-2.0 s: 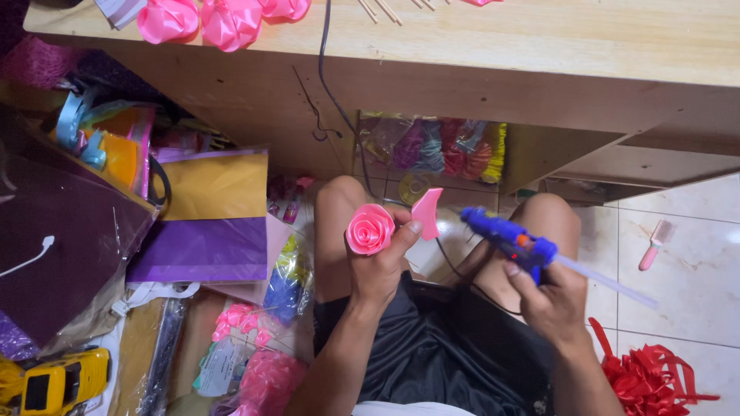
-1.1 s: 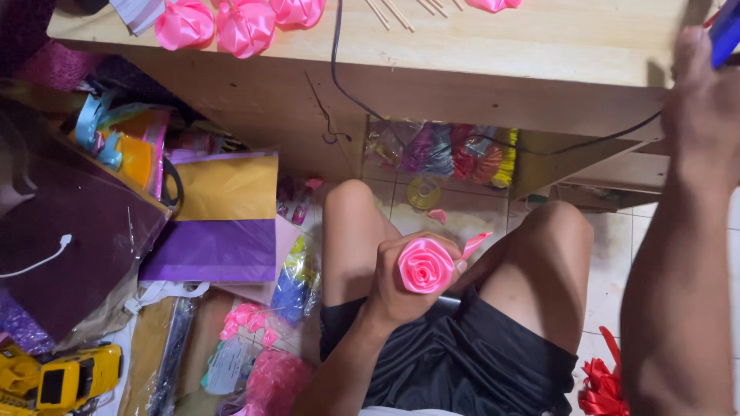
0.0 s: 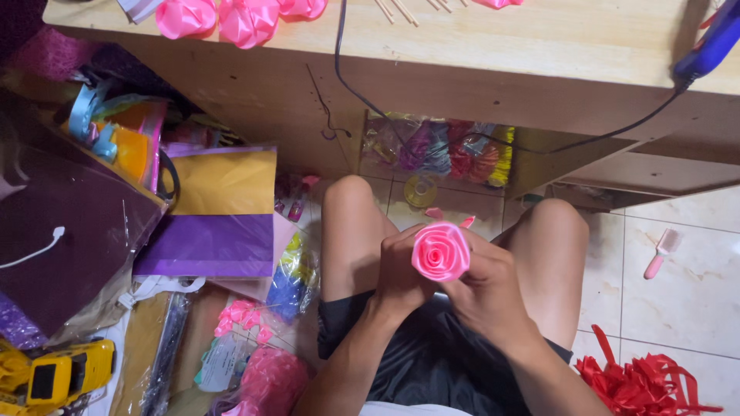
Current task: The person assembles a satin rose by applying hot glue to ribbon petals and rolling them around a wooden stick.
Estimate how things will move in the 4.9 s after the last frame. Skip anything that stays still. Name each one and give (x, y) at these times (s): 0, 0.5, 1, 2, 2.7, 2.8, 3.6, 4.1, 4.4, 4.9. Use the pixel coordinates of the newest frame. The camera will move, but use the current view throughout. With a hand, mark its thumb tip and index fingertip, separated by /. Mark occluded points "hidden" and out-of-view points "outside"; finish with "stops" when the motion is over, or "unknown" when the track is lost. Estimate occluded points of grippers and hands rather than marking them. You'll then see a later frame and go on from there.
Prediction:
pink satin rose on a wooden stick: (441, 252) (595, 274) (486, 254) (475, 246) (466, 250) (463, 249) (462, 287) (460, 291) (451, 284) (432, 275)
pink ribbon petal: (467, 222) (430, 217) (454, 249) hidden hidden hidden hidden hidden hidden hidden
left hand: (448, 250)/(443, 255) (428, 230)/(425, 231) (452, 252)/(442, 248) (470, 276)/(457, 247) (457, 259)/(427, 231) (456, 258)/(424, 229) (490, 298)/(493, 273) (479, 297)/(483, 286) (477, 298)/(462, 290) (475, 281)/(448, 283)
right hand: (423, 268)/(423, 253) (534, 273)/(541, 254) (470, 257)/(474, 259) (463, 262)/(461, 263) (451, 281)/(449, 281) (443, 285)/(443, 279) (445, 295)/(446, 256) (440, 295)/(449, 287) (428, 278)/(439, 280) (527, 59)/(530, 54)

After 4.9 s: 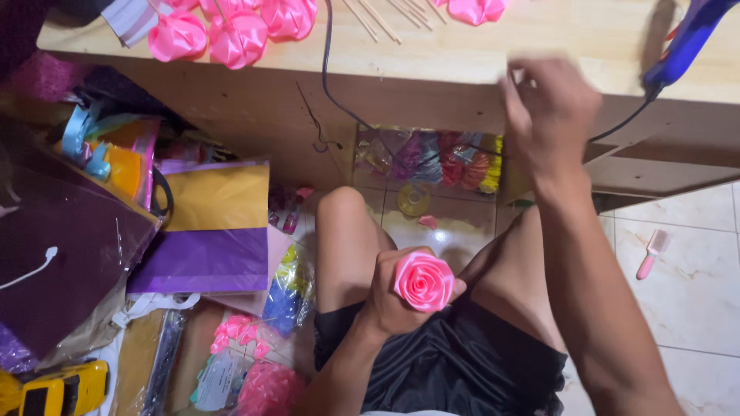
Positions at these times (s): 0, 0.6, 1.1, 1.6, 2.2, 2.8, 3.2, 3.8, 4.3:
pink satin rose on a wooden stick: (423, 282) (418, 274) (431, 261) (414, 254) (397, 250) stops
blue hot glue gun: (689, 37) (689, 37) (689, 37) (684, 45) (586, 178) (524, 273) (522, 271) (511, 282) (505, 298)
pink ribbon petal: hidden (549, 27) (476, 260) (459, 249) (441, 234) (441, 234) (443, 234) (440, 231) (438, 227)
left hand: (464, 287)/(439, 290) (458, 272)/(437, 264) (461, 267)/(450, 253) (440, 270)/(396, 245) (429, 258)/(383, 237) (431, 257)/(385, 238) (431, 257)/(385, 238) (431, 254)/(385, 234) (429, 251)/(385, 236)
right hand: (506, 73)/(508, 68) (552, 41)/(561, 42) (493, 257)/(488, 261) (681, 17)/(661, 66) (564, 203)/(566, 197) (509, 291)/(505, 282) (509, 290)/(506, 283) (499, 301)/(498, 293) (491, 315)/(491, 308)

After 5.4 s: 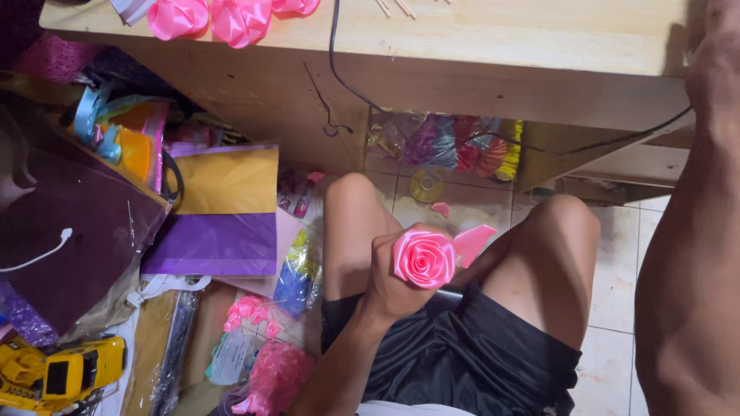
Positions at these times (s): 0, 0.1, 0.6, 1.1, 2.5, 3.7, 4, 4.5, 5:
pink satin rose on a wooden stick: (423, 259) (424, 257) (459, 287) (471, 254) (499, 251) (485, 245) (483, 243) (475, 243) (464, 241)
blue hot glue gun: (711, 46) (727, 25) (738, 46) stops
pink ribbon petal: (473, 244) (473, 244) (499, 309) (493, 288) (456, 244) hidden hidden hidden hidden
left hand: (462, 263)/(451, 245) (457, 262)/(448, 244) (481, 314)/(481, 276) (485, 295)/(449, 291) (456, 248)/(451, 248) (457, 265)/(459, 250) (474, 273)/(459, 246) (470, 257)/(437, 228) (456, 245)/(424, 229)
right hand: outside/(717, 29) outside/(686, 1) (488, 344)/(449, 241) (479, 321)/(468, 200) (483, 257)/(489, 260) (473, 259)/(474, 273) (471, 262)/(472, 275) (455, 270)/(456, 275) (446, 265)/(439, 262)

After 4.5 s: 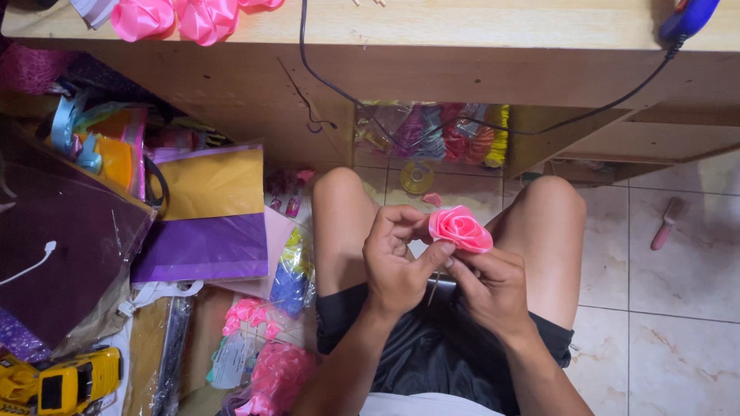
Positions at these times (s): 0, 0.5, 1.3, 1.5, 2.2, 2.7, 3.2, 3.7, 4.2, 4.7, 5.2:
pink satin rose on a wooden stick: (460, 230) (449, 229) (449, 266) (447, 275) (458, 271) (454, 266) (447, 238) (422, 231) (435, 211) (424, 238) (413, 253)
pink ribbon petal: hidden hidden hidden hidden hidden hidden hidden hidden hidden outside (623, 24)
left hand: (455, 244)/(422, 217) (441, 233)/(410, 220) (490, 291)/(482, 245) (488, 295)/(485, 265) (490, 303)/(489, 255) (488, 273)/(479, 264) (502, 247)/(482, 230) (470, 226)/(451, 205) (477, 205)/(461, 190) (464, 228)/(449, 212) (454, 229)/(445, 222)
right hand: (442, 259)/(443, 264) (432, 254)/(425, 252) (471, 273)/(450, 274) (470, 285)/(453, 284) (448, 279)/(453, 278) (435, 278)/(440, 264) (449, 252)/(445, 208) outside outside outside (613, 19)/(612, 33)

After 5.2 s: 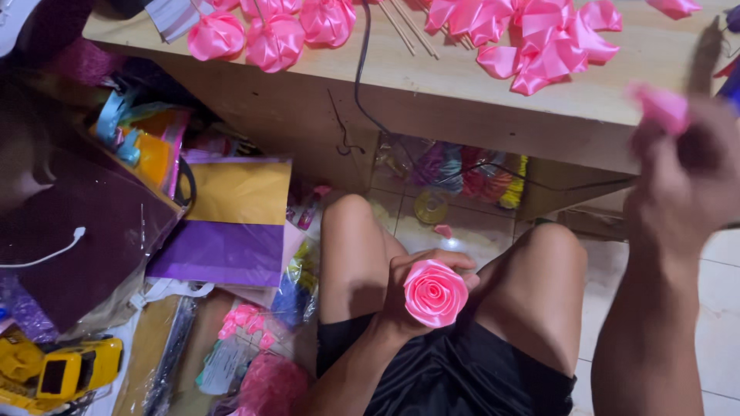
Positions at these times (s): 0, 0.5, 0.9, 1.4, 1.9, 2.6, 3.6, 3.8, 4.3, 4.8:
pink satin rose on a wooden stick: (435, 294) (457, 294) (438, 286) (416, 270) (412, 261) (417, 269) (417, 279) (424, 288) (439, 295) (452, 303)
blue hot glue gun: (731, 75) (731, 75) (731, 75) (738, 170) (552, 310) (552, 308) (649, 254) outside (730, 136) (730, 136)
pink ribbon petal: (661, 107) (513, 275) (498, 276) (476, 250) (467, 237) (476, 246) (482, 256) (490, 265) (499, 270) (504, 260)
left hand: (478, 276)/(470, 268) (496, 287)/(488, 273) (480, 283)/(472, 270) (455, 263)/(446, 254) (454, 257)/(441, 256) (462, 267)/(448, 262) (472, 277)/(460, 270) (475, 286)/(464, 277) (483, 292)/(471, 283) (474, 300)/(471, 282)
right hand: (653, 102)/(650, 114) (524, 279)/(526, 241) (727, 68)/outside (690, 197)/(676, 182) (536, 324)/(529, 315) (538, 320)/(530, 319) (612, 255)/(633, 220) outside/(737, 97) (713, 112)/outside (480, 298)/(477, 274)

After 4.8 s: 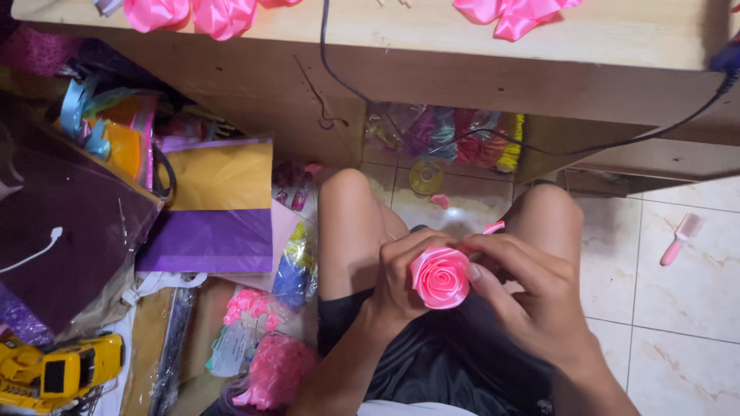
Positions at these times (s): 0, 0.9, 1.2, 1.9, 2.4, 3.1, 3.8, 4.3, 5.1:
pink satin rose on a wooden stick: (441, 277) (671, 285) (685, 252) (503, 259) (495, 257) (487, 257) (488, 271) (462, 292) (467, 294)
pink ribbon petal: (494, 228) (448, 223) (440, 219) (466, 252) hidden hidden hidden hidden hidden
left hand: (464, 273)/(460, 254) (437, 237)/(431, 238) (431, 235)/(425, 237) (461, 271)/(452, 270) (474, 281)/(461, 275) (477, 276)/(463, 266) (472, 286)/(446, 231) (502, 333)/(499, 276) (493, 345)/(500, 275)
right hand: (469, 270)/(465, 245) (572, 270)/(580, 264) (603, 254)/(603, 246) (489, 259)/(491, 264) (484, 264)/(486, 270) (475, 270)/(475, 275) (475, 275)/(475, 282) (488, 318)/(466, 300) (464, 304)/(469, 304)

